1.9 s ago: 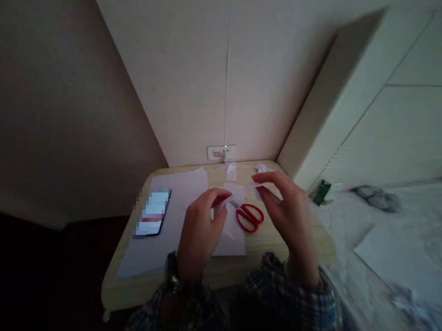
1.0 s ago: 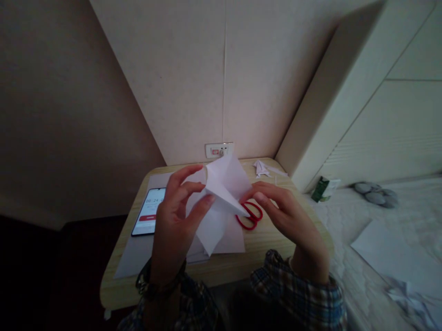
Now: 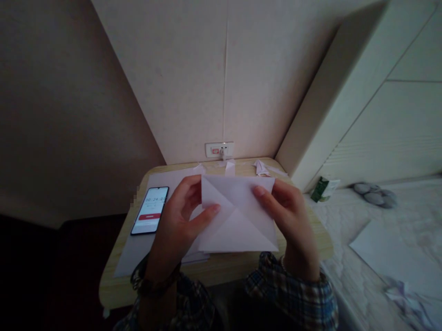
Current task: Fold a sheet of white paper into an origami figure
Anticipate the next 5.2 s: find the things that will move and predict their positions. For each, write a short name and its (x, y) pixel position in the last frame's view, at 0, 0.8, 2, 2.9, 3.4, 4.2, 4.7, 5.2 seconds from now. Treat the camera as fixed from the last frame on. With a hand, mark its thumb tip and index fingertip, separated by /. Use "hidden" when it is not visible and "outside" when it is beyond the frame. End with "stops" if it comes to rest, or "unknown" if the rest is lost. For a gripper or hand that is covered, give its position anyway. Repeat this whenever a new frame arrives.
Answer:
creased white paper square: (237, 211) (230, 199) (226, 192) (219, 179) (211, 186) (224, 185) (226, 208) (213, 200)
left hand: (220, 202)/(212, 182) (208, 189)/(211, 192) (213, 190)/(205, 166) (206, 184)/(213, 170) (197, 180)/(202, 171) (216, 190)/(210, 171) (213, 189)/(213, 194) (196, 184)/(196, 175)
right hand: (251, 186)/(246, 196) (273, 167)/(266, 176) (249, 184)/(249, 191) (227, 214)/(220, 202) (239, 184)/(239, 169) (242, 189)/(244, 171) (244, 187)/(249, 197) (246, 189)/(254, 185)

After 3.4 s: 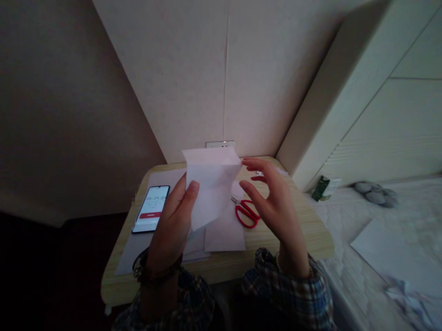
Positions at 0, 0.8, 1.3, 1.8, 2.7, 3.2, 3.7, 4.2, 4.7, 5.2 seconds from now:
creased white paper square: (212, 184) (225, 183) (227, 206) (214, 198) (215, 191) (217, 194) (215, 192) (216, 199) (217, 200) (223, 204)
left hand: (198, 178)/(203, 169) (216, 188)/(211, 169) (214, 187)/(214, 192) (196, 182)/(197, 172) (213, 191)/(204, 171) (215, 194)/(208, 171) (213, 192)/(207, 169) (210, 193)/(209, 168) (220, 196)/(221, 191) (222, 203)/(227, 197)
right hand: (239, 182)/(239, 167) (243, 188)/(244, 169) (244, 185)/(249, 195) (247, 187)/(255, 183) (243, 186)/(252, 178) (242, 190)/(251, 184) (244, 190)/(251, 185) (245, 204)/(255, 202) (242, 196)/(240, 208) (242, 203)/(246, 204)

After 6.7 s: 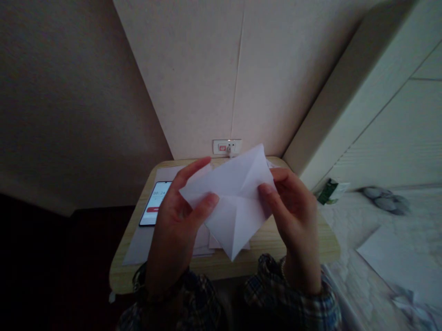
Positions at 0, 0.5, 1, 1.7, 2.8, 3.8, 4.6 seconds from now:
creased white paper square: (235, 198) (234, 184) (232, 191) (231, 186) (222, 190) (214, 186) (234, 213)
left hand: (217, 193)/(207, 164) (216, 183)/(217, 176) (213, 181)/(221, 197) (214, 172)/(210, 191) (192, 175)/(202, 185) (187, 168)/(199, 169) (233, 192)/(248, 195)
right hand: (260, 183)/(259, 190) (254, 184)/(260, 186) (257, 189)/(241, 184) (247, 180)/(237, 173) (253, 204)/(229, 192) (232, 209)/(209, 210) (229, 214)/(233, 207)

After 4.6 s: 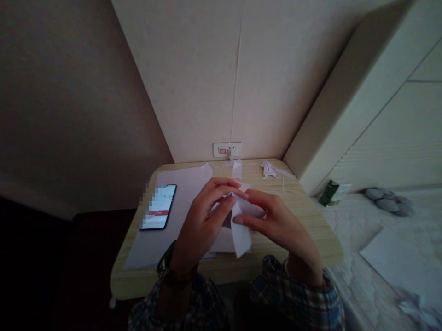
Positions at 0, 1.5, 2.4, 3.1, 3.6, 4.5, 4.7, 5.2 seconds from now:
creased white paper square: (235, 217) (235, 208) (243, 213) (245, 213) (249, 222) (249, 222) (251, 224) (242, 204)
left hand: (233, 195)/(249, 199) (223, 188)/(241, 196) (232, 193)/(246, 203) (219, 190)/(232, 199) (235, 210)/(240, 213) (238, 211)/(241, 216) (240, 214)/(245, 215) (232, 200)/(233, 200)
right hand: (229, 218)/(234, 210) (243, 202)/(253, 212) (249, 204)/(261, 215) (258, 198)/(266, 206) (260, 204)/(261, 213) (259, 192)/(258, 198) (255, 191)/(256, 197) (246, 191)/(250, 197)

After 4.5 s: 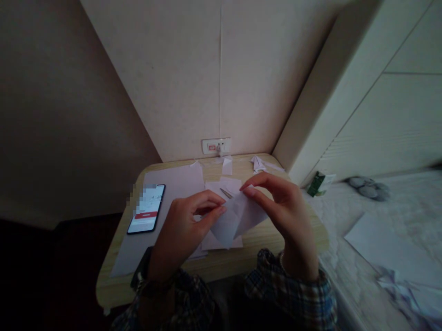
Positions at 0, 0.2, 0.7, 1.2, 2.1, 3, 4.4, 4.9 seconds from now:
creased white paper square: (236, 217) (238, 219) (229, 200) (232, 204) (226, 199) (207, 190) (224, 196) (220, 220)
left hand: (225, 207)/(228, 212) (228, 210)/(232, 210) (218, 196)/(220, 196) (225, 200)/(225, 200) (212, 194)/(213, 190) (182, 183)/(175, 192) (204, 196)/(206, 199) (220, 201)/(225, 207)
right hand: (244, 187)/(245, 192) (241, 186)/(242, 192) (231, 187)/(236, 192) (234, 185)/(241, 191) (224, 190)/(235, 204) (223, 198)/(228, 210) (240, 180)/(240, 182) (222, 193)/(222, 204)

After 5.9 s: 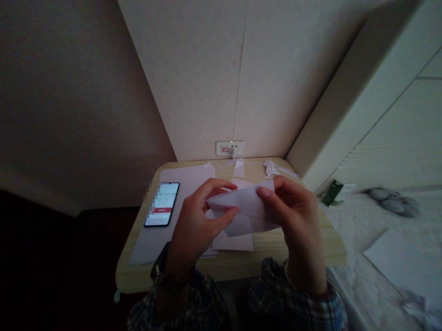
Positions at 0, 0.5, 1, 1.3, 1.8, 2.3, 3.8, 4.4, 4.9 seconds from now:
creased white paper square: (245, 208) (246, 219) (248, 219) (246, 215) (247, 217) (248, 206) (236, 185) (237, 181) (247, 188)
left hand: (237, 207)/(236, 191) (218, 210)/(238, 195) (221, 210)/(229, 194) (241, 212)/(233, 184) (223, 210)/(233, 194) (235, 202)/(229, 184) (231, 205)/(211, 170) (229, 188)/(212, 172) (237, 188)/(232, 184)
right hand: (256, 188)/(263, 200) (259, 191)/(269, 205) (260, 190)/(270, 207) (256, 189)/(264, 204) (258, 189)/(269, 207) (266, 181)/(268, 192) (263, 180)/(264, 163) (256, 191)/(266, 190) (254, 191)/(255, 183)

